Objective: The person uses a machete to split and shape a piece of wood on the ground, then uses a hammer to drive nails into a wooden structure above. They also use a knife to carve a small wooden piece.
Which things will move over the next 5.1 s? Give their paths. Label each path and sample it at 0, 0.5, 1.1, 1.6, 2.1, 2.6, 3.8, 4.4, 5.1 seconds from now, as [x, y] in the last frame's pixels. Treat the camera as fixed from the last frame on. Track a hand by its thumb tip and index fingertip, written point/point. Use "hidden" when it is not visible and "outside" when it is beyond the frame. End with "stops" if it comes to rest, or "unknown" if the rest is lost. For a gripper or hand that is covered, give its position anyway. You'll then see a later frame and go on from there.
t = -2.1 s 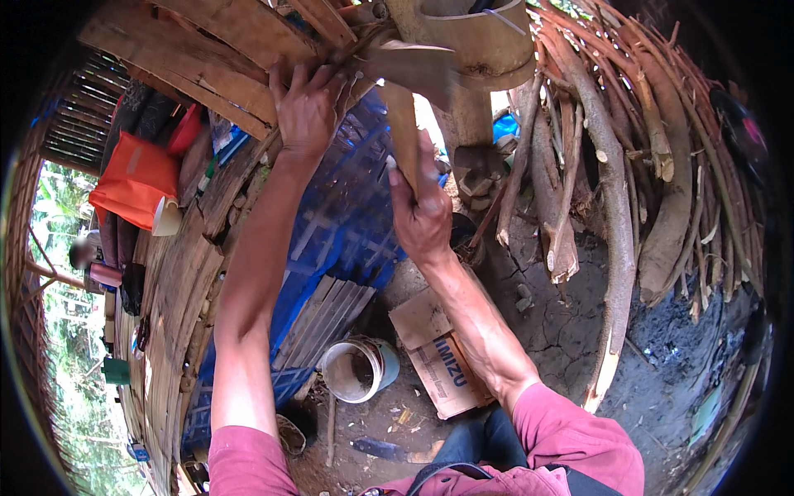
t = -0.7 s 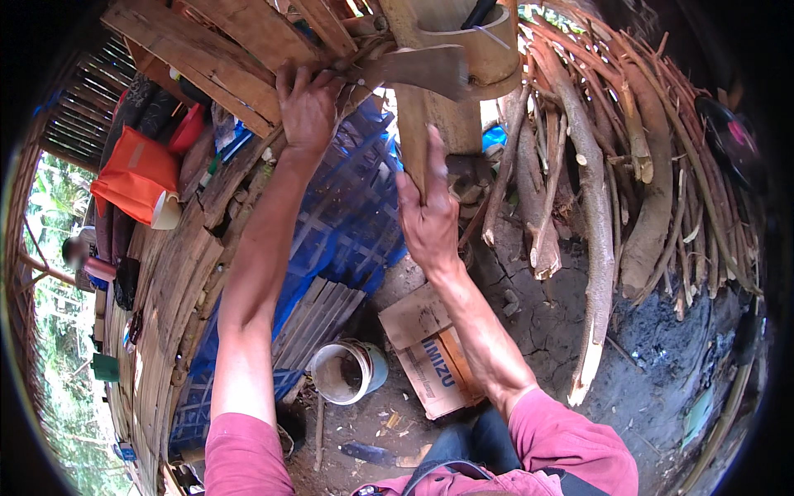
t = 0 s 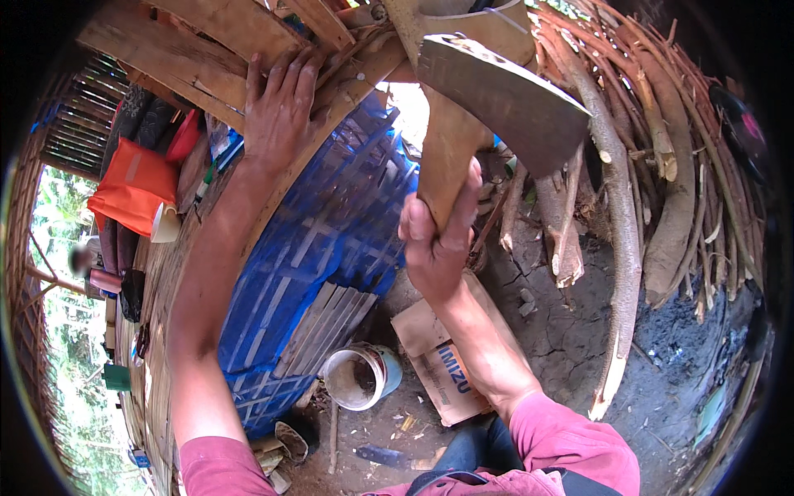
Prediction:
hatchet with wooden handle: [457, 130] [421, 114] [399, 109] [378, 103] [403, 96] [389, 99] [460, 107] [617, 163] [393, 104]
left hand: [318, 109]/[314, 59] [340, 92]/[335, 68] [347, 79]/[333, 74] [345, 85]/[336, 75] [349, 83]/[338, 70] [347, 83]/[339, 76] [305, 90]/[294, 47] [296, 93]/[283, 54] [307, 95]/[288, 52]
right hand: [406, 201]/[449, 153] [403, 191]/[443, 141] [391, 186]/[431, 130] [387, 170]/[407, 113] [408, 165]/[435, 109] [401, 154]/[416, 101] [402, 163]/[432, 113] [501, 192]/[501, 150] [402, 154]/[411, 167]

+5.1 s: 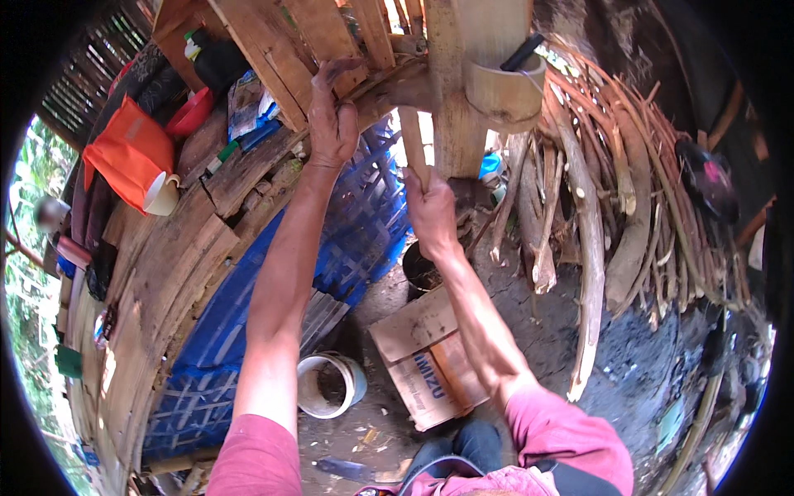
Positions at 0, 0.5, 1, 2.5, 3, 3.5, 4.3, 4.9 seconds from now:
hatchet with wooden handle: [411, 126] [514, 165] [459, 123] [457, 130] [441, 136] [394, 126] [433, 258] [453, 321]
left hand: [344, 101]/[343, 59] [339, 100]/[338, 60] [335, 94]/[331, 59] [345, 94]/[335, 60] [338, 91]/[331, 58] [343, 98]/[342, 62] [271, 326]/[271, 318] [329, 388]/[327, 382]
right hand: [412, 170]/[415, 184] [451, 184]/[428, 180] [416, 168]/[407, 175] [417, 163]/[408, 180] [405, 149]/[400, 174] [387, 153]/[392, 180] [409, 290]/[416, 303] [436, 355]/[440, 362]

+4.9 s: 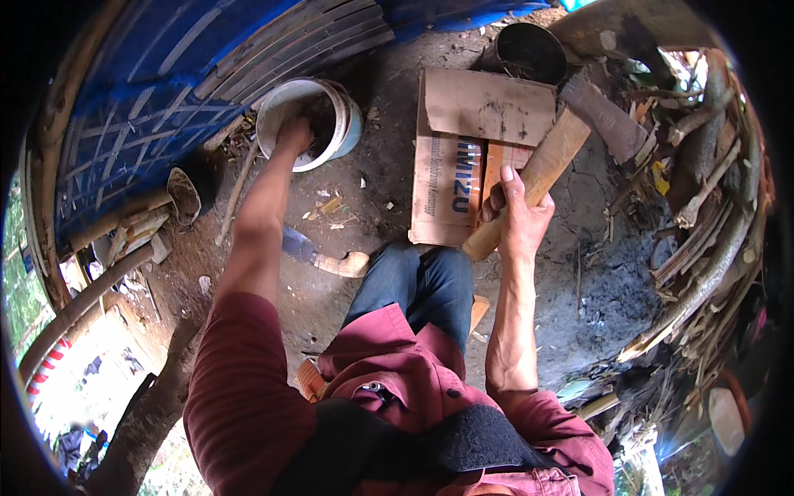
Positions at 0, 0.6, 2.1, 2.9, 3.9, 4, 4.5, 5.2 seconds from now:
hatchet with wooden handle: [558, 146] [524, 165] [500, 166] [486, 172] hidden hidden hidden hidden
left hand: [308, 131]/[310, 123] [309, 124]/[309, 125] [410, 81]/[418, 66] unknown
right hand: [507, 167]/[501, 178] [481, 193]/[478, 207] [474, 197]/[473, 209] [458, 212]/[454, 207] unknown

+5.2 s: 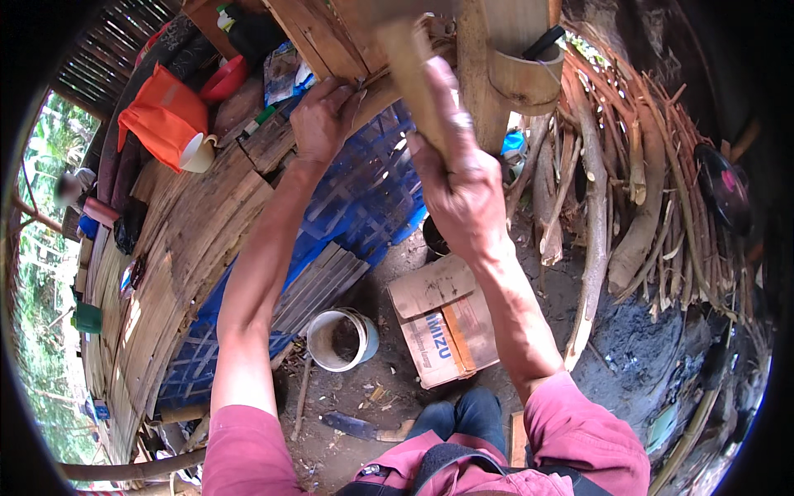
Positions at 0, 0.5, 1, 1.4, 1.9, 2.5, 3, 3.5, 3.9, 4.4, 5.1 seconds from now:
hatchet with wooden handle: [409, 62] [402, 86] [410, 77] [399, 77] [391, 98] [380, 101] [412, 81] [396, 102] [448, 105] [438, 91] [408, 77]
left hand: [360, 94]/[354, 91] [362, 94]/[354, 90] [373, 91]/[303, 60] [371, 93]/[310, 69] [370, 94]/[317, 74] [365, 97]/[311, 71] [365, 93]/[311, 70] [363, 97]/[312, 69] outside outside outside
right hand: [412, 146]/[435, 73] [411, 157]/[429, 92] [421, 158]/[442, 84] [416, 148]/[428, 81] [408, 158]/[414, 99] [400, 167]/[404, 107] [411, 156]/[427, 97] [406, 172]/[421, 110] [446, 194]/[475, 126] [429, 174]/[466, 116] [405, 163]/[443, 93]

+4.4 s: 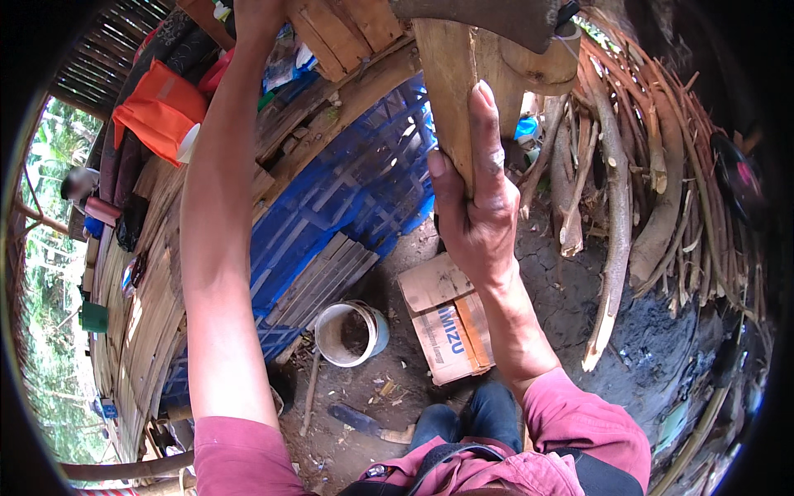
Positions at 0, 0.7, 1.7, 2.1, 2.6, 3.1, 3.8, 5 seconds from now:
hatchet with wooden handle: [449, 62] [414, 49] [371, 89] [394, 61] outside [391, 96] [392, 95] [399, 96]
right hand: [441, 156]/[482, 87] [414, 144]/[454, 65] [396, 159]/[409, 89] [417, 146]/[434, 83] [443, 139]/[489, 47] [426, 146]/[429, 84] [406, 143]/[415, 93] [399, 152]/[426, 104]

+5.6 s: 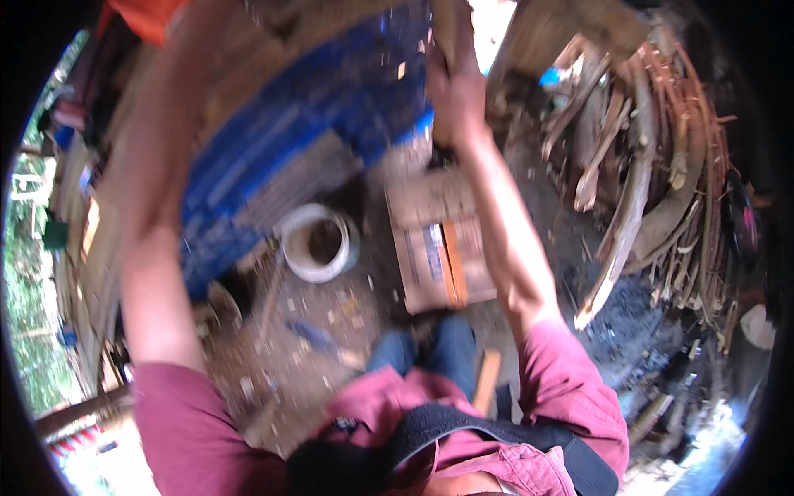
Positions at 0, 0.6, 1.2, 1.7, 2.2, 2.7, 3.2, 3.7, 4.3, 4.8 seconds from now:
hatchet with wooden handle: [444, 31] [463, 87] [453, 21] [447, 5] [472, 88] [437, 170] [459, 236] [455, 233] [441, 237] [459, 268]
right hand: [444, 55]/[472, 20] [438, 38]/[468, 4] [412, 56]/[455, 24] [419, 56]/[454, 26] [443, 122]/[493, 80] [429, 214]/[455, 158] [472, 256]/[476, 252] [467, 252]/[474, 248] [441, 261]/[445, 249] [459, 298]/[456, 297]

